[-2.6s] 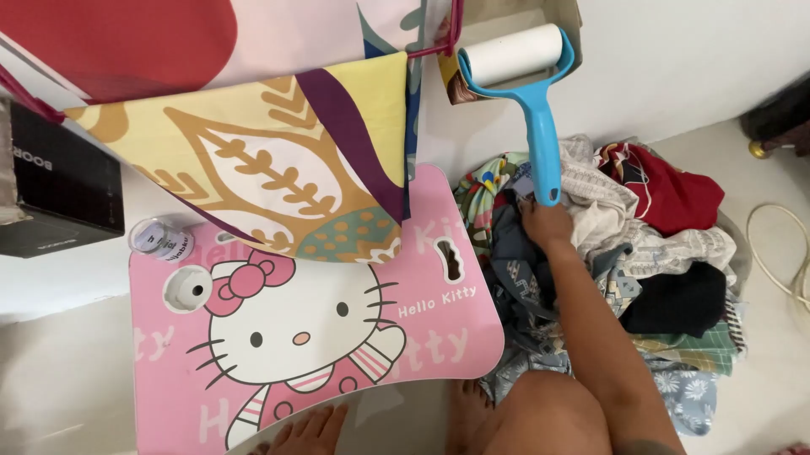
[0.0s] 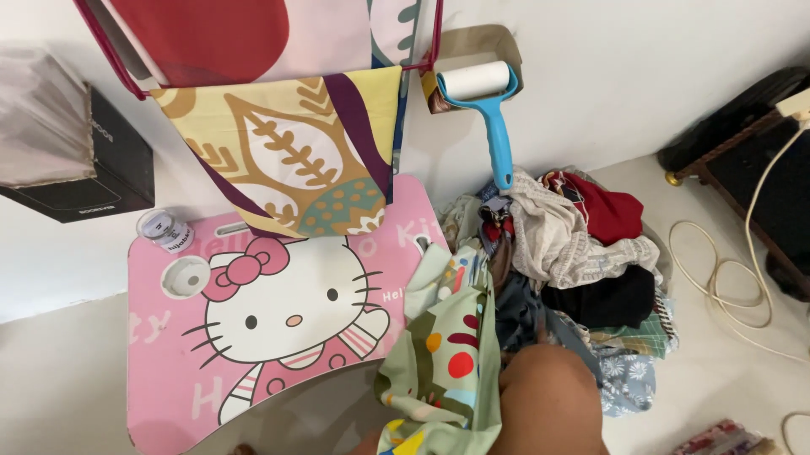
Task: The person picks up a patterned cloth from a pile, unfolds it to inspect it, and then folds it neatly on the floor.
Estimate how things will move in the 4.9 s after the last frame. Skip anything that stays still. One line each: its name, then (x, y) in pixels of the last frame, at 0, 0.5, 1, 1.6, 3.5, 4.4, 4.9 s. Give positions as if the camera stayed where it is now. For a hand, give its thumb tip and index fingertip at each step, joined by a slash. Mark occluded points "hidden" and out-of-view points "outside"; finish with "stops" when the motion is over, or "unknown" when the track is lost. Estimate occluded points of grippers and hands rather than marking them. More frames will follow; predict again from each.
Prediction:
cream and gold floral cloth: hidden hidden hidden hidden (425, 387) (320, 387) (239, 370)
light green cloth with colorful spots: hidden hidden (464, 322) (529, 262) stops
dark blue-grey garment: (516, 307) (496, 227) (472, 211) stops
right hand: (543, 278)/(546, 276) (512, 232)/(521, 219) (533, 250)/(522, 247) (461, 215)/(453, 203) outside (297, 260)/(293, 228) (315, 304)/(312, 305)

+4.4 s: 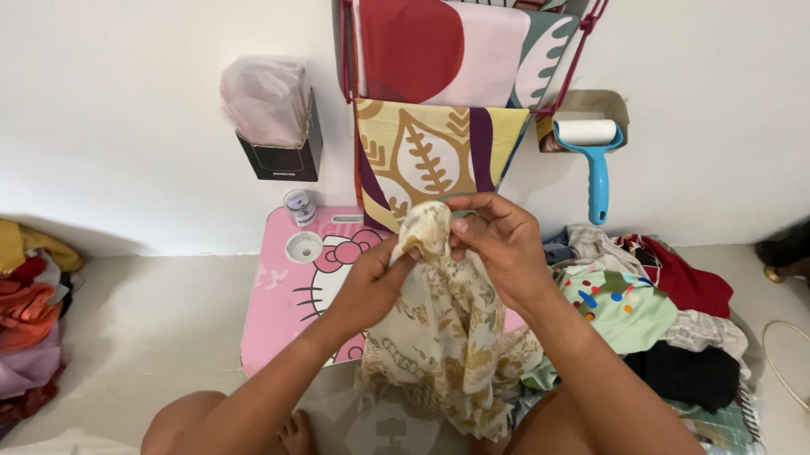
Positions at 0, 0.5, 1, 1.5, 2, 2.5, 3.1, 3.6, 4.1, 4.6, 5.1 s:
cream and gold floral cloth: (443, 322) (379, 300) (393, 306) (361, 313) (344, 336) (372, 336) (308, 335) (292, 354) (359, 321) (389, 344) (392, 333)
left hand: (414, 255)/(425, 259) (279, 215)/(291, 210) (387, 327)/(407, 284) (323, 268)/(326, 252) (332, 242)/(340, 263) (314, 243)/(328, 271) outside/(48, 195) (110, 234)/(178, 225) (227, 216)/(224, 259) (355, 244)/(352, 268) (373, 257)/(376, 260)
right hand: (455, 223)/(452, 204) (437, 271)/(434, 271) (424, 236)/(414, 238) (400, 383)/(417, 378) (344, 379)/(362, 349) (417, 276)/(418, 278) (483, 328)/(494, 327) (446, 427)/(457, 415) (507, 221)/(506, 217) (435, 245)/(438, 228) (410, 275)/(415, 231)

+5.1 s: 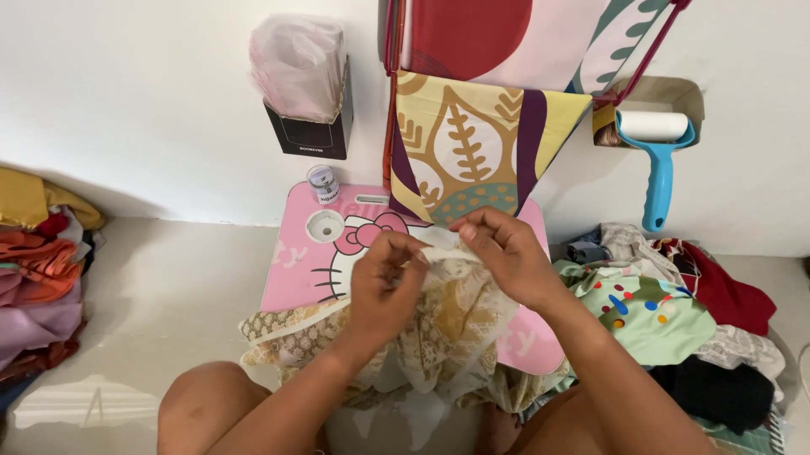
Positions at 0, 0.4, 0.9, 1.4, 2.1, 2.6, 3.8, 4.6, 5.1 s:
cream and gold floral cloth: (424, 329) (415, 346) (446, 312) (427, 338) (444, 313) (422, 348) (421, 341) (459, 281) (426, 311)
left hand: (408, 246)/(412, 250) (416, 254)/(419, 251) (415, 288)/(406, 286) (431, 264)/(425, 265) (403, 258)/(410, 274) (420, 300)/(426, 292) (406, 257)/(410, 241) (373, 277)/(366, 279) (373, 260)/(379, 243)
right hand: (445, 268)/(453, 221) (424, 272)/(426, 267) (553, 178)/(546, 188) (470, 267)/(456, 277) (538, 207)/(529, 211) (455, 279)/(443, 291) (441, 267)/(436, 283) (647, 156)/(634, 142) (494, 225)/(490, 236)

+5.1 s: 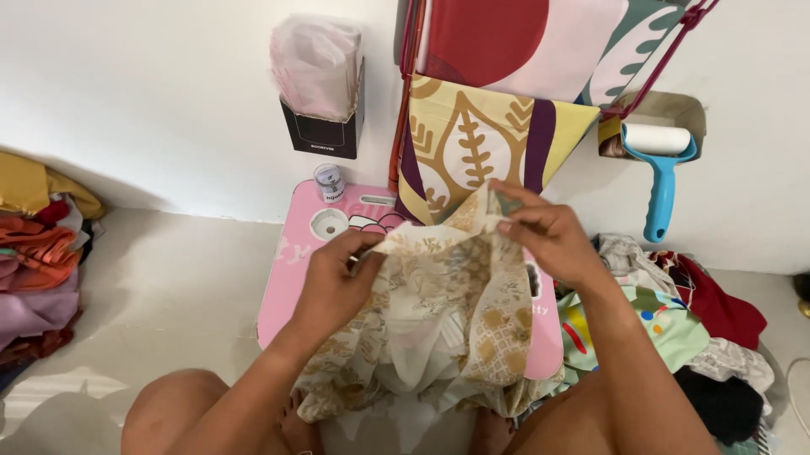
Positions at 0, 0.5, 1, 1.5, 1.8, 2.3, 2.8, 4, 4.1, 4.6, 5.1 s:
cream and gold floral cloth: (430, 310) (422, 334) (451, 306) (449, 307) (426, 337) (442, 304) (440, 302) (415, 349) stops
left hand: (380, 257)/(386, 240) (423, 292)/(421, 270) (393, 296)/(385, 304) (396, 267)/(407, 269) (406, 276)/(420, 281) (383, 275)/(384, 276) (388, 260)/(397, 227) (392, 247)/(410, 258) (393, 245)/(409, 258) (395, 245)/(413, 258) (391, 243)/(416, 254)
right hand: (501, 228)/(497, 239) (457, 257)/(461, 272) (578, 170)/(582, 191) (520, 204)/(517, 212) (438, 294)/(436, 305) (517, 196)/(504, 194) (481, 208)/(477, 208) (403, 282)/(394, 269) (404, 280)/(397, 267) (410, 271)/(406, 268) (399, 288)/(407, 266)

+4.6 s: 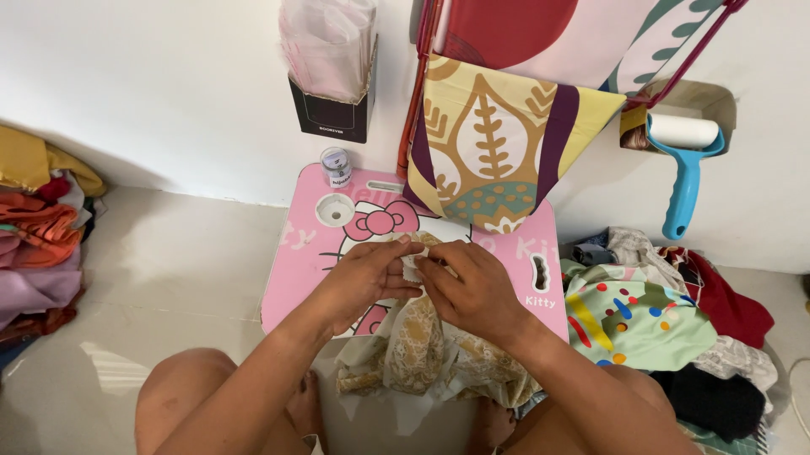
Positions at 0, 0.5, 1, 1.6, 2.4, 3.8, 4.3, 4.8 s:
cream and gold floral cloth: (424, 344) (424, 344) (429, 330) (432, 331) (431, 337) (408, 367) stops
left hand: (405, 236)/(422, 250) (401, 234)/(425, 245) (420, 268)/(416, 250) (426, 272)/(431, 270) (430, 271)/(437, 271) (429, 291)/(431, 281) (417, 275)/(419, 266) (432, 275)/(435, 264)
right hand: (420, 264)/(416, 261) (409, 281)/(418, 258) (443, 256)/(442, 260) (443, 276)/(449, 273) (436, 282)/(445, 280) (429, 319)/(434, 309) (432, 307)/(437, 290) (440, 305)/(452, 284)

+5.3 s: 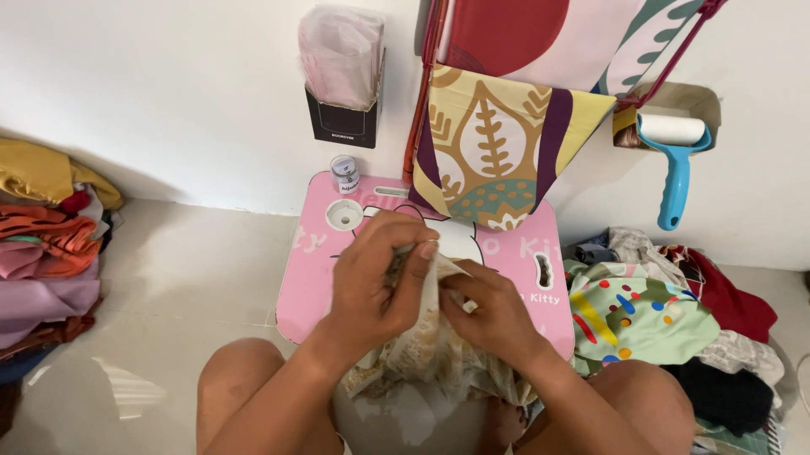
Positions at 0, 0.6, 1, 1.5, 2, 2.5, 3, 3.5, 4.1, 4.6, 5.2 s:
cream and gold floral cloth: (428, 341) (410, 333) (409, 349) (410, 345) (406, 315) (393, 308) (338, 307) (294, 301) (441, 335) (418, 326) (394, 297)
left hand: (427, 239)/(433, 237) (409, 238)/(410, 231) (445, 249)/(446, 240) (440, 238)/(443, 234) (367, 216)/(373, 213) (238, 213)/(241, 214) (100, 241)/(51, 248) outside/(18, 77) (426, 278)/(428, 238) (443, 259)/(445, 258) (321, 189)/(312, 186)
right hand: (440, 289)/(439, 286) (440, 324)/(459, 322) (431, 314)/(450, 277) (433, 302)/(435, 306) (437, 294)/(434, 289) (447, 289)/(441, 281) (440, 298)/(440, 281) (491, 316)/(485, 319) (499, 268)/(489, 278) (460, 301)/(458, 293) (497, 307)/(492, 283)

